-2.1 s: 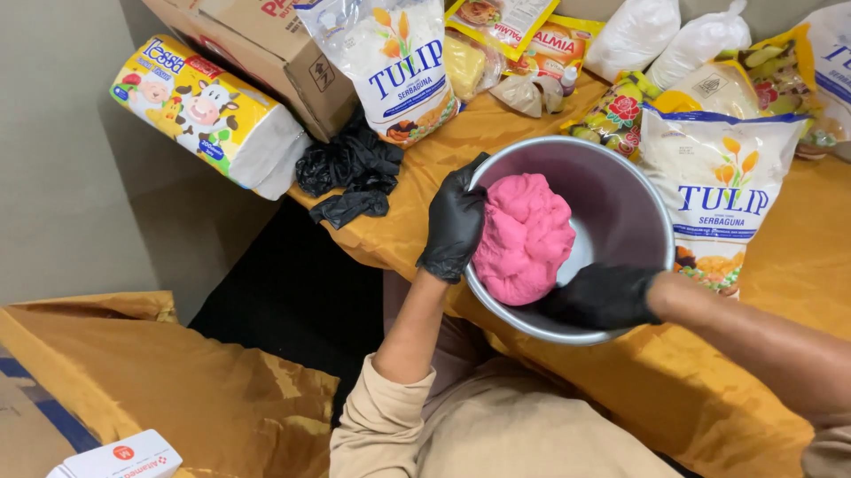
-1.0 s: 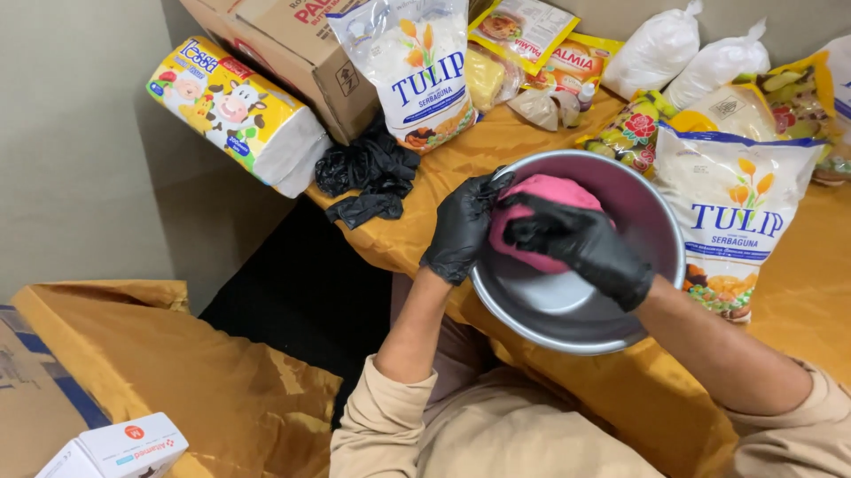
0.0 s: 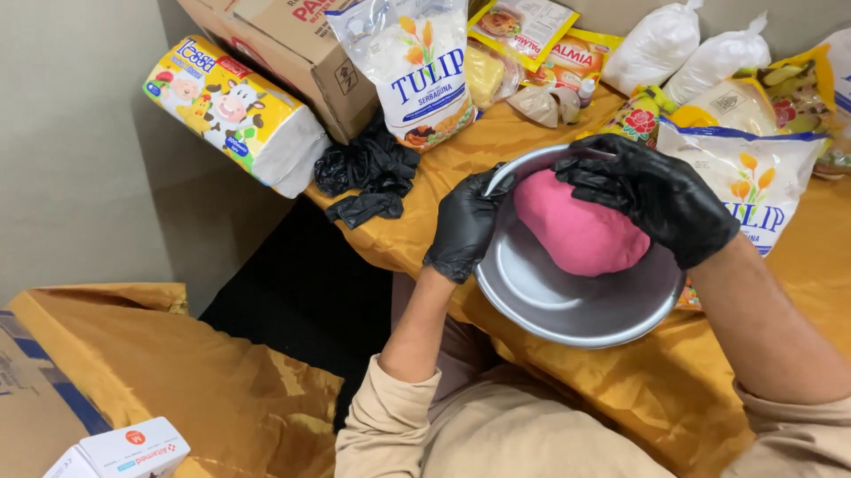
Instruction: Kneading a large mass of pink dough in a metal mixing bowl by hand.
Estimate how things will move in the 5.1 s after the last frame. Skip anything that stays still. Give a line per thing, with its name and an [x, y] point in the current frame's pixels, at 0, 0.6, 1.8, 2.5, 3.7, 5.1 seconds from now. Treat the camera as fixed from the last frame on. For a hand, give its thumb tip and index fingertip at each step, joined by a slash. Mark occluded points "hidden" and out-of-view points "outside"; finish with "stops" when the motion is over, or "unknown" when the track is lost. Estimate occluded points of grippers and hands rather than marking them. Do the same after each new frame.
pink dough: [580, 223] [547, 209] [545, 204] [553, 183] [567, 195] [549, 198]
left hand: [510, 180]/[507, 170] [503, 207]/[509, 181] [495, 212]/[506, 170] stops
right hand: [620, 158]/[581, 144] [521, 239]/[535, 247] [571, 245]/[565, 244] [598, 161]/[561, 177] [630, 228]/[613, 202] [562, 278]/[584, 279]

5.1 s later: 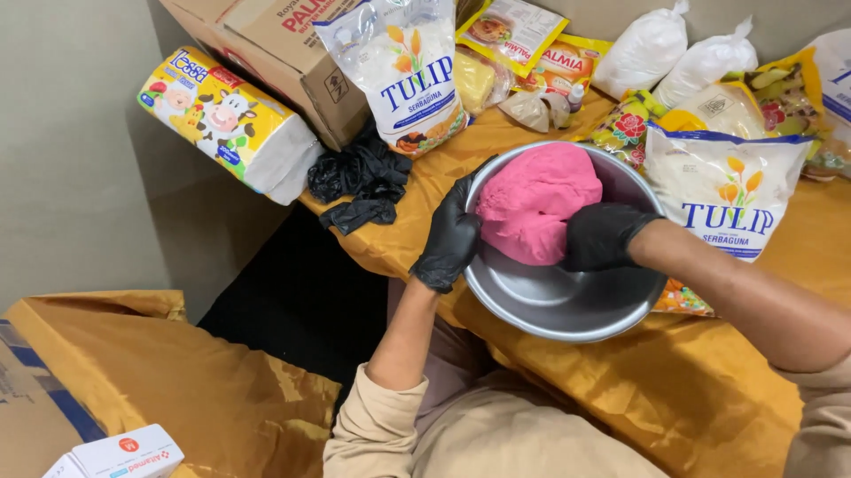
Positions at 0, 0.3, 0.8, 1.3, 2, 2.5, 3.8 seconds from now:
pink dough: [537, 203] [531, 201] [534, 201] [537, 186] [540, 202] [530, 212] [549, 232]
left hand: [480, 215]/[487, 172] [479, 190]/[478, 177] [480, 185]/[482, 171] [479, 186]/[481, 170] [481, 184]/[479, 179] [481, 181]/[479, 178] [492, 176]/[481, 175]
right hand: [551, 282]/[573, 284] [507, 265]/[512, 270] [522, 276]/[529, 281] [527, 196]/[508, 178] [543, 245]/[536, 236] [545, 229]/[539, 194] [502, 267]/[495, 242]

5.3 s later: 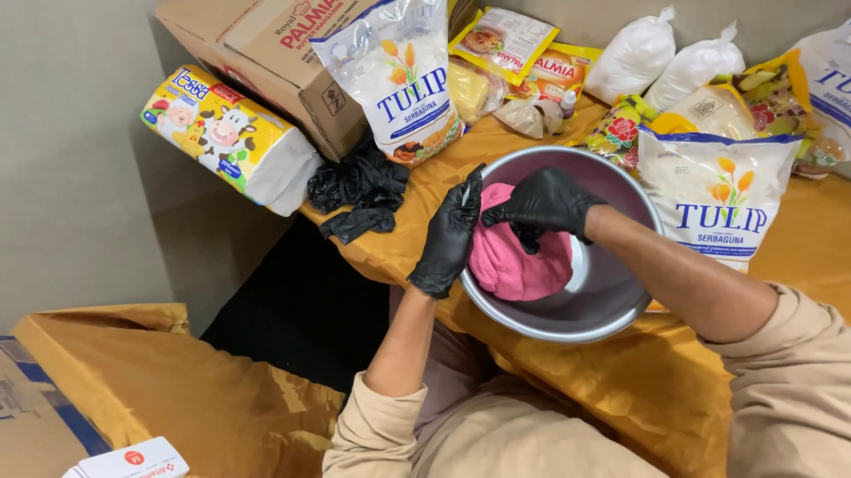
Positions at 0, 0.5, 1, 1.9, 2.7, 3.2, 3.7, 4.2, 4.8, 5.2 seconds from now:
pink dough: [519, 250] [515, 235] [517, 234] [518, 216] [520, 243] [522, 263] [538, 274] [527, 271] [540, 272] [537, 283]
left hand: [482, 186]/[483, 175] [454, 189]/[464, 168] [475, 189]/[477, 171] [477, 182]/[480, 177] [483, 191]/[471, 195] [483, 185]/[476, 186] [485, 182]/[478, 187] [481, 187]/[481, 183] [482, 183]/[476, 180] [483, 183]/[474, 179]
right hand: [495, 234]/[484, 236] [519, 276]/[521, 275] [544, 300]/[548, 298] [550, 199]/[543, 193] [516, 297]/[514, 277] [520, 246]/[521, 235] [492, 228]/[505, 223] [533, 300]/[537, 289] [502, 219]/[518, 213] [479, 265]/[489, 255]

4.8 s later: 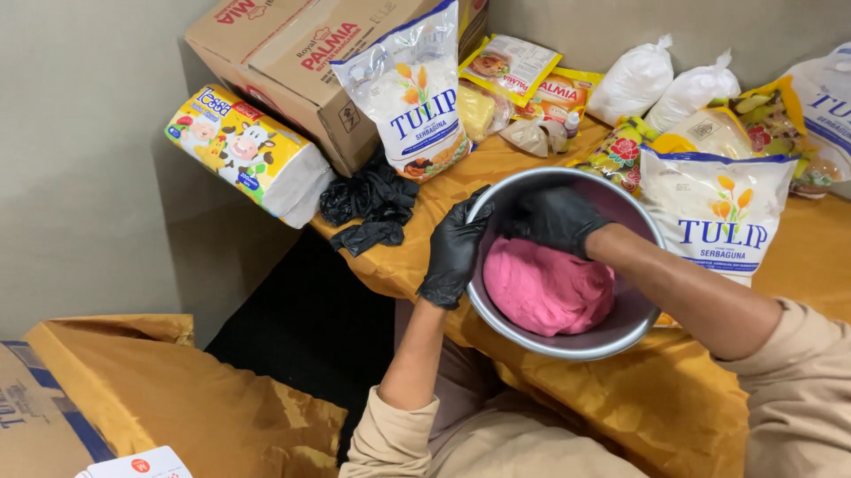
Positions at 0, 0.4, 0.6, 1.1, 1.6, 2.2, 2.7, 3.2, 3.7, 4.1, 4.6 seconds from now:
left hand: [494, 196]/[486, 194] [494, 197]/[485, 193] [496, 205]/[486, 196] [497, 207]/[491, 190] [499, 204]/[493, 198] [499, 202]/[492, 199] [494, 203]/[486, 202] [488, 211]/[485, 204] [479, 214]/[476, 199] [488, 214]/[482, 207] [500, 210]/[487, 200]
right hand: [511, 233]/[526, 227] [489, 277]/[498, 266] [517, 311]/[531, 301] [461, 261]/[468, 245] [490, 302]/[479, 282] [531, 209]/[545, 201] [513, 299]/[508, 260] [485, 232]/[500, 234] [464, 281]/[479, 260] [529, 302]/[547, 291] [499, 253]/[508, 232]

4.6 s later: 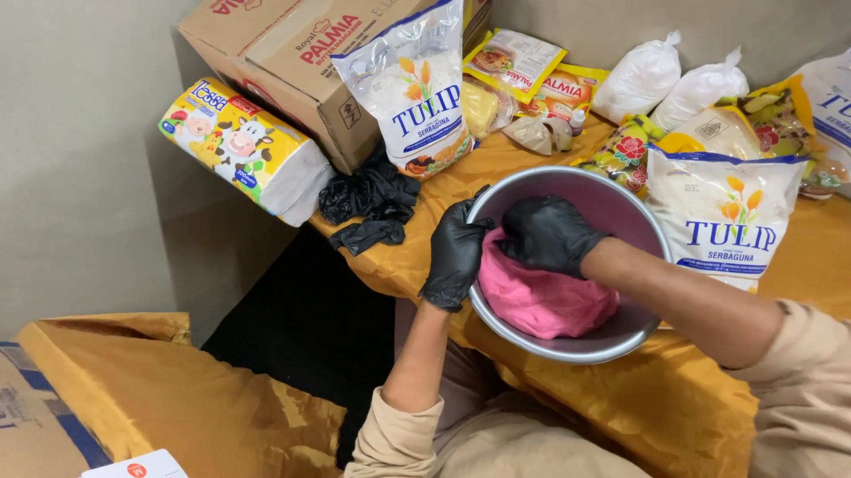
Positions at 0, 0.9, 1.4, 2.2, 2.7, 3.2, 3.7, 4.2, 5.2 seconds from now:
pink dough: [545, 284] [540, 281] [540, 291] [543, 282] [537, 276] [546, 284] [536, 273] [536, 273] [541, 267]
left hand: [504, 210]/[491, 199] [493, 204]/[484, 199] [488, 205]/[484, 202] [490, 198]/[483, 194] [494, 214]/[479, 201] [498, 213]/[484, 194] [496, 210]/[483, 197] stops
right hand: [502, 252]/[512, 231] [491, 243]/[499, 232] [478, 265]/[489, 246] [481, 234]/[498, 215] [537, 310]/[530, 298] [501, 246]/[497, 243] [568, 311]/[572, 287] [503, 259]/[504, 247] [505, 311]/[490, 271]

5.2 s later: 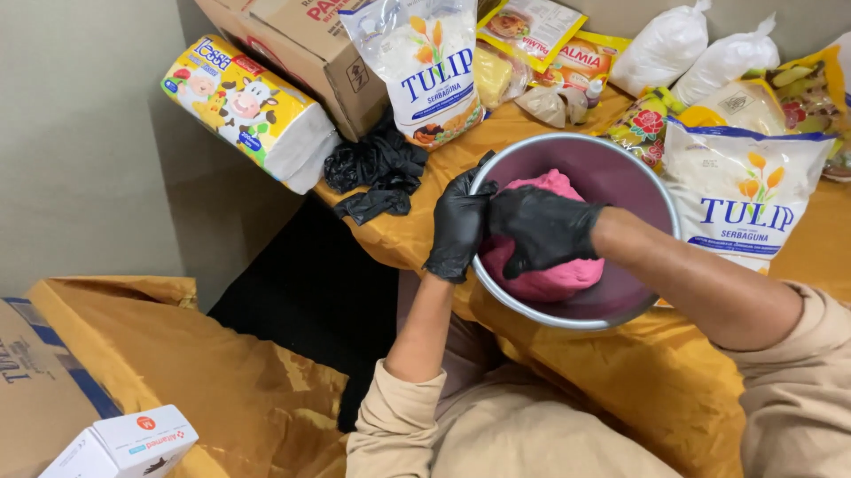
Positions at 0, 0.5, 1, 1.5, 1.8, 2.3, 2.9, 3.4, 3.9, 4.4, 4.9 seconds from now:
pink dough: [548, 242] [542, 236] [543, 236] [536, 251] [540, 249] [545, 247] [538, 247] [540, 241] [525, 238] [534, 240] [536, 250]
right hand: [509, 285]/[496, 245] [569, 298]/[554, 271] [544, 204]/[554, 185] [520, 249]/[524, 227] [523, 240]/[524, 253] [524, 198]/[519, 171] [564, 271]/[570, 268] [528, 215]/[531, 186] [530, 269]/[533, 218] [496, 232]/[502, 205] [501, 241]/[492, 194]

